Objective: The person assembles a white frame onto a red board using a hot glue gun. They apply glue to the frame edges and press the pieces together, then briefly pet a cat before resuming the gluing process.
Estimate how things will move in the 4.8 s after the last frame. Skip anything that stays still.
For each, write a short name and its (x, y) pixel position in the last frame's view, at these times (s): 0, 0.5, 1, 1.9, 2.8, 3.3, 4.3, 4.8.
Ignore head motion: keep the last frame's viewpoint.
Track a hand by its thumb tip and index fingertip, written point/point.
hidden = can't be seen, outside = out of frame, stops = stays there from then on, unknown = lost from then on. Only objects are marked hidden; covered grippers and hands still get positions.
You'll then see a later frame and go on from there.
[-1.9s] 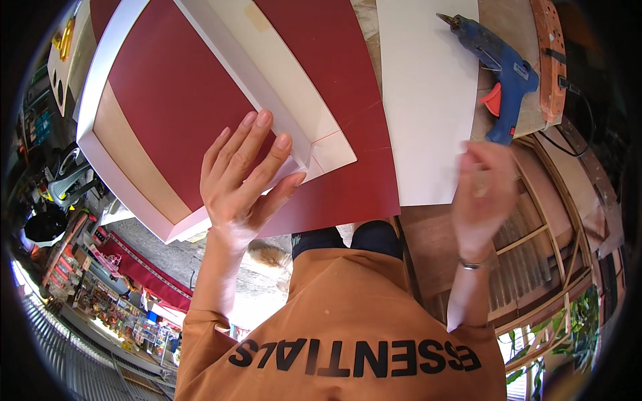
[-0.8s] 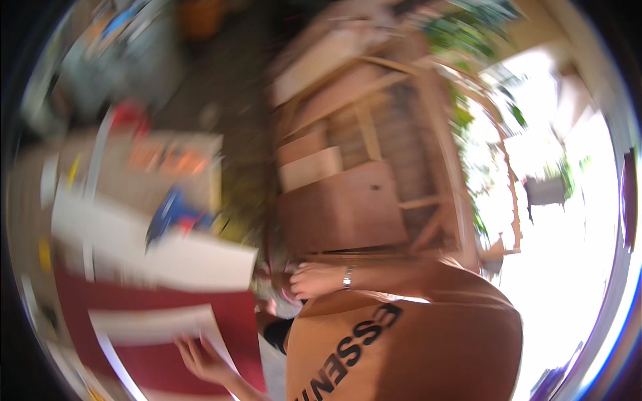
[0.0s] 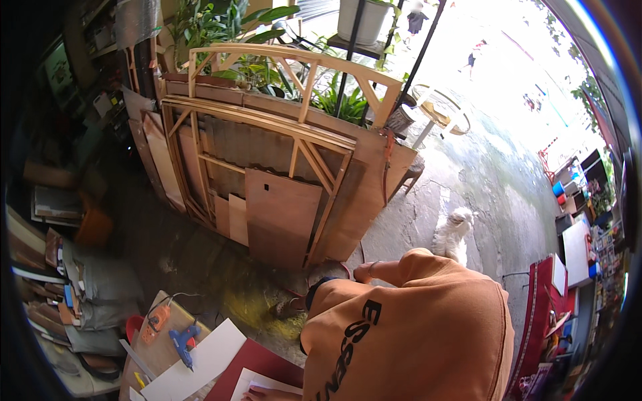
left hand: (251, 389)/(247, 391) (250, 390)/(246, 392) (250, 385)/(245, 387) (248, 385)/(243, 388) (259, 390)/(250, 396) (267, 385)/(253, 392) (262, 381)/(250, 389) (260, 381)/(248, 389)
right hand: (357, 284)/(361, 281) (349, 285)/(348, 281) (353, 284)/(348, 282) (347, 284)/(345, 283) (320, 297)/(322, 292) (312, 292)/(308, 287) (249, 365)/(246, 371) (225, 360)/(222, 360)

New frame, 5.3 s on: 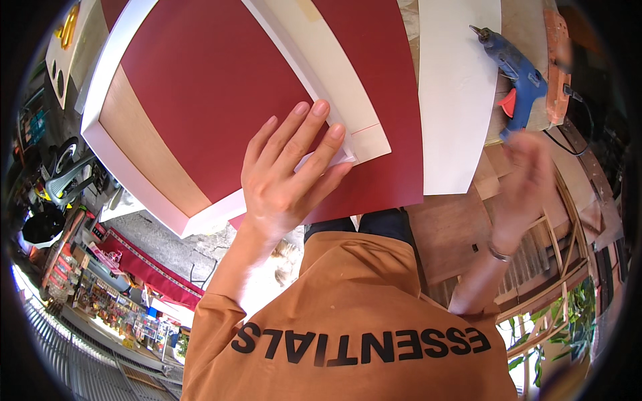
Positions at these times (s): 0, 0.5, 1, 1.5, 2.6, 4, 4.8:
left hand: (339, 161)/(339, 126) (338, 163)/(339, 126) (338, 163)/(341, 128) (333, 163)/(335, 127) (334, 160)/(333, 127) (340, 163)/(334, 121) (309, 237)/(305, 224)
right hand: (519, 138)/(513, 139) (366, 82)/(370, 82) (489, 190)/(478, 199) (426, 240)/(428, 246) (393, 231)/(397, 237) (408, 199)/(407, 207) (433, 251)/(426, 237)

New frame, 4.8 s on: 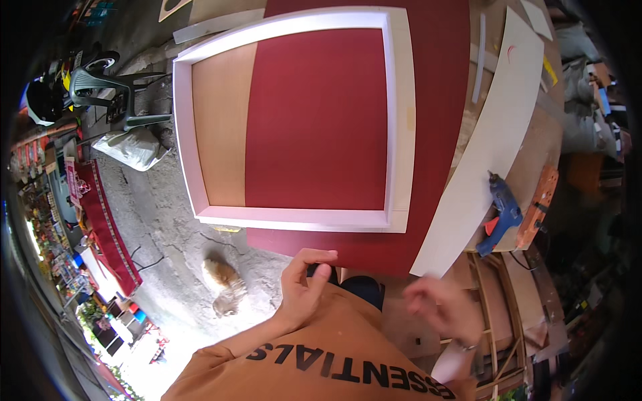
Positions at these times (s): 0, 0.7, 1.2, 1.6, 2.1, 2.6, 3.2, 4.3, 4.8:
white rectangular frame: (294, 120) (288, 120) (294, 123) (297, 116) (300, 133) (309, 151) stops
blue hot glue gun: (504, 209) (504, 209) (504, 209) (504, 209) (504, 209) (504, 209) (504, 209) (517, 219) (483, 253)
left hand: (331, 267)/(331, 257) (276, 244)/(287, 232) (287, 242)/(287, 236) (252, 236)/(241, 228) (203, 208)/(194, 197) (180, 201)/(173, 191) (389, 203)/(413, 149) (391, 196)/(403, 160) (392, 197)/(406, 161)
right hand: (413, 306)/(411, 296) (283, 5)/(318, 8) (293, 1)/(314, 5) (359, 4)/(362, 4) (392, 85)/(393, 83) (426, 89)/(422, 84) (491, 247)/(504, 250) (504, 239)/(504, 234) (468, 268)/(485, 263)

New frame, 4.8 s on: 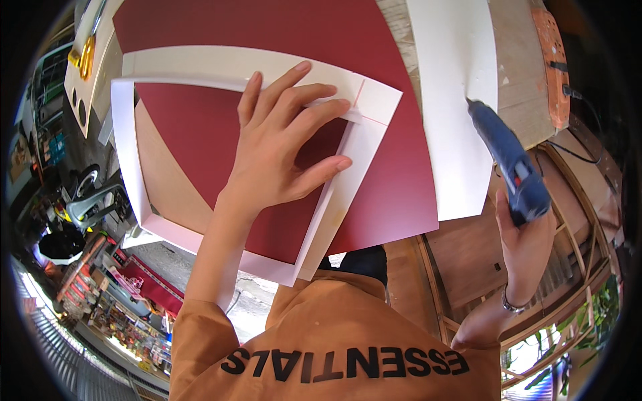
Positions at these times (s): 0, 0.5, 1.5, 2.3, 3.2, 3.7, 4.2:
blue hot glue gun: (514, 168) (491, 194) (441, 193) (436, 186) (440, 181) stops
right hand: (504, 193)/(523, 177) (492, 232)/(478, 207) (433, 225)/(411, 201) (440, 220)/(410, 205) (443, 215)/(415, 206) (442, 214)/(418, 199) (441, 213)/(418, 197)

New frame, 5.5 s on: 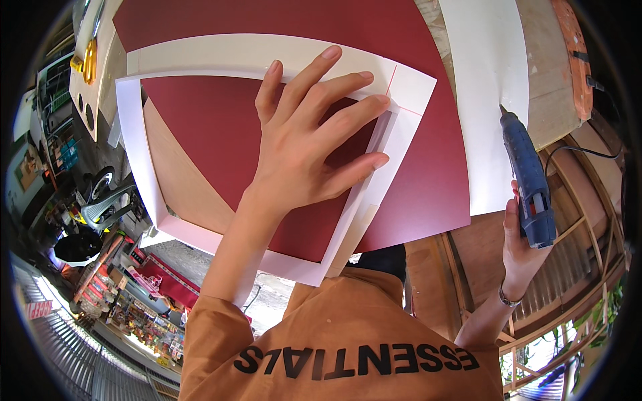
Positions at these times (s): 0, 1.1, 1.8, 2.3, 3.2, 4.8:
blue hot glue gun: (528, 180) (534, 183) (462, 176) (456, 168) (455, 168) hidden
left hand: (384, 155)/(379, 103) (388, 146)/(386, 102) (376, 148)/(366, 95) stops
right hand: (510, 200)/(521, 196) (542, 217)/(511, 200) (461, 196)/(444, 175) (450, 186)/(434, 178) (447, 187)/(432, 183) unknown

